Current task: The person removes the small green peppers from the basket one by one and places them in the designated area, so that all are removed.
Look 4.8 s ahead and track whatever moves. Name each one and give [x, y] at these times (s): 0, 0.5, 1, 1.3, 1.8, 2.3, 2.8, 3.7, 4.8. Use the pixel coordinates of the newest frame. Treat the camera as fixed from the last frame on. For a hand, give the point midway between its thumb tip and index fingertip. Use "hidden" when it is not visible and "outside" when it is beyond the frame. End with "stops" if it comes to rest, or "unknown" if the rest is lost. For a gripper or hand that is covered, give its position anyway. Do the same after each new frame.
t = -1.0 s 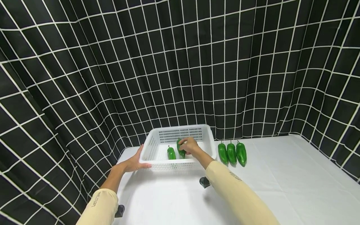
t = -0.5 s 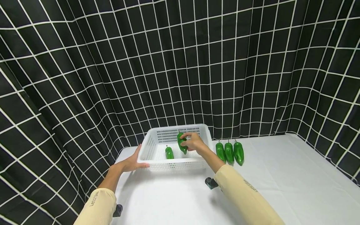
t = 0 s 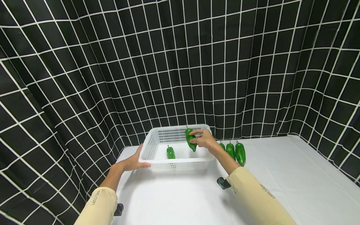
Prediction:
small green pepper: [191, 139] [208, 137] [231, 138] [244, 141] [250, 151] stops
right hand: [193, 138] [211, 136] [235, 136] [248, 140] [257, 150] [256, 152] [257, 152] [256, 151] [256, 148]

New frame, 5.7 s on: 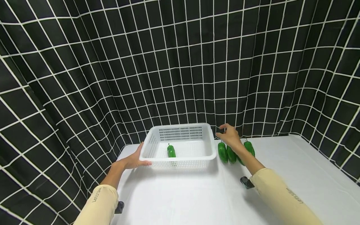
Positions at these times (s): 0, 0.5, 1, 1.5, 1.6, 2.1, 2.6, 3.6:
small green pepper: [171, 152] [171, 152] [171, 152] [172, 153] [172, 153] [172, 151] [173, 149] [187, 135]
right hand: [222, 131] [196, 133] [178, 145] [171, 153] [171, 154] [173, 154] [174, 149] [190, 133]

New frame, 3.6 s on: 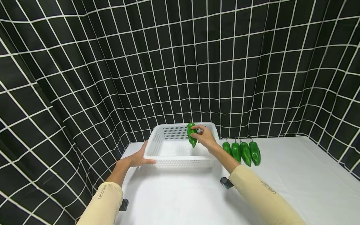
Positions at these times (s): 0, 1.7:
small green pepper: [192, 134] [266, 152]
right hand: [195, 132] [274, 149]

